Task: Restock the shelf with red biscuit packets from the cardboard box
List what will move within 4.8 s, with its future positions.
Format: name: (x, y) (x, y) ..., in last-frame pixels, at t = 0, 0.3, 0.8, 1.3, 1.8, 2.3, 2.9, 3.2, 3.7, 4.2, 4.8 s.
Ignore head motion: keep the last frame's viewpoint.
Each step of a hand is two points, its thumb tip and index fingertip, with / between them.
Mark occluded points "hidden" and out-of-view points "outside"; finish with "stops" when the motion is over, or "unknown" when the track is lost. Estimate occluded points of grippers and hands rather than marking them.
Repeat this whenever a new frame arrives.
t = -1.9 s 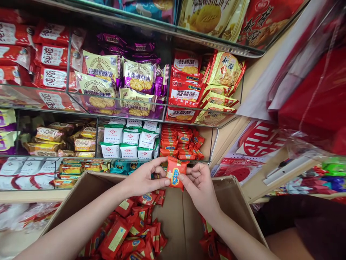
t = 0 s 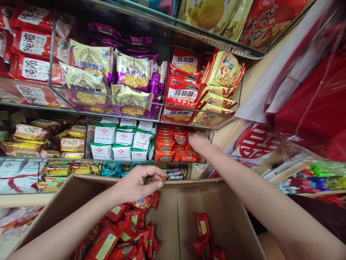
right hand: (188, 141)/(191, 138) (188, 138)/(188, 133) (190, 136)/(189, 136) (195, 139)/(192, 138) (186, 150)/(187, 147) (188, 152)/(191, 152) (179, 148)/(180, 145) (180, 148)/(183, 146) (186, 147)/(186, 147) (180, 135)/(178, 135) (185, 139)/(183, 139)

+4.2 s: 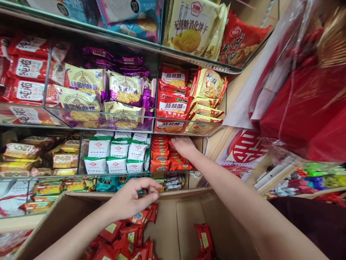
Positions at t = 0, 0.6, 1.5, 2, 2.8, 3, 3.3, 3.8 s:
red biscuit packet: hidden hidden hidden outside (166, 199) (185, 173) (200, 151) (185, 152)
left hand: (158, 194)/(161, 191) (158, 195)/(161, 192) (158, 197)/(161, 192) (159, 193)/(161, 189) (160, 200)/(162, 198) (157, 183)/(160, 180) (178, 161)/(177, 158) (178, 150)/(176, 147)
right hand: (176, 144)/(173, 144) (180, 149)/(179, 148) outside/(159, 238) outside/(159, 253) (168, 205)/(166, 196) (188, 178)/(187, 168) (203, 154)/(204, 148) (192, 155)/(188, 153)

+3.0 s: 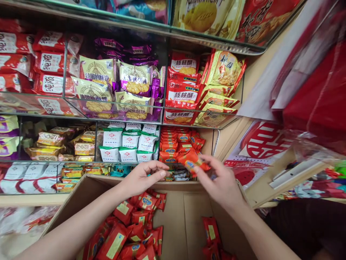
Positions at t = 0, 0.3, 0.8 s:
red biscuit packet: (194, 163) (209, 143) (194, 144)
left hand: (165, 172)/(168, 170) (187, 152)/(185, 149) (186, 142)/(184, 139)
right hand: (197, 169)/(195, 159) (212, 146)/(213, 140) (200, 147)/(197, 145)

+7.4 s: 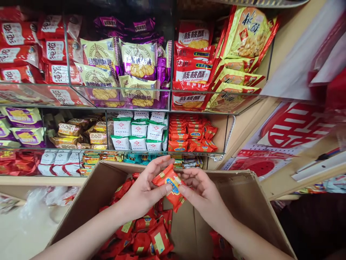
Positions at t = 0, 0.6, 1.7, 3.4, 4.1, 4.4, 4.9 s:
red biscuit packet: (170, 186) (189, 185) (196, 134) hidden hidden hidden hidden
red biscuit packet: (161, 240) (161, 240) (161, 240) (161, 240) (155, 246) (166, 174) (165, 169)
left hand: (172, 184)/(171, 158) (179, 191)/(182, 160) (157, 156)/(162, 154) (156, 157)/(161, 156) (158, 158)/(164, 154) (161, 167)/(168, 166) (157, 155)/(168, 155)
right hand: (180, 189)/(183, 173) (192, 177)/(190, 169) (194, 137)/(198, 128) (167, 253)/(162, 233) (157, 255)/(157, 225) (171, 176)/(182, 167) (177, 171)/(181, 164)

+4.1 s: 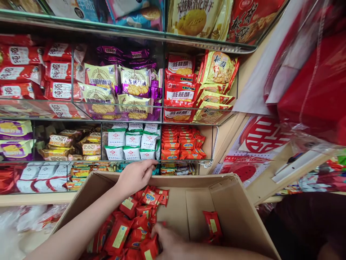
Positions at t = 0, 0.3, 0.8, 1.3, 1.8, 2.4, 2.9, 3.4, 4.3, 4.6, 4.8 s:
red biscuit packet: (150, 249) (162, 176) (162, 174) (160, 180) (167, 174) (187, 144) (187, 146) (189, 145) (193, 144) (189, 145) (188, 143)
left hand: (153, 166)/(158, 162) (155, 174)/(162, 173) (152, 163)/(162, 162) (156, 176)/(160, 166) (158, 177)/(164, 165) (158, 177)/(163, 170) stops
right hand: outside/(151, 238) (165, 181)/(174, 173) (170, 177)/(173, 171) (172, 177)/(169, 172) (171, 179)/(173, 167) (190, 143)/(182, 137) (189, 148)/(180, 137) (194, 144)/(189, 140) (197, 144)/(197, 139) (193, 145)/(191, 141) (192, 143)/(189, 140)

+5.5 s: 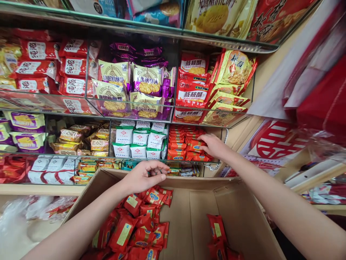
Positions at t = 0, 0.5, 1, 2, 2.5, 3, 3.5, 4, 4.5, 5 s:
red biscuit packet: hidden hidden (170, 258) (181, 184) (186, 174) (181, 175) (198, 147) stops
left hand: (166, 176)/(169, 171) (166, 176)/(169, 172) (167, 176)/(168, 171) (176, 183)/(179, 166) (173, 183)/(178, 162) (173, 183)/(178, 162) (163, 171)/(168, 167) (162, 172)/(168, 170) stops
right hand: (200, 147)/(197, 141) (176, 212)/(176, 212) outside/(162, 259) (181, 193)/(180, 173) (185, 184)/(189, 166) (188, 179)/(186, 157) (199, 148)/(203, 146) (201, 150)/(199, 141) (202, 153)/(200, 141) (160, 248)/(157, 230)

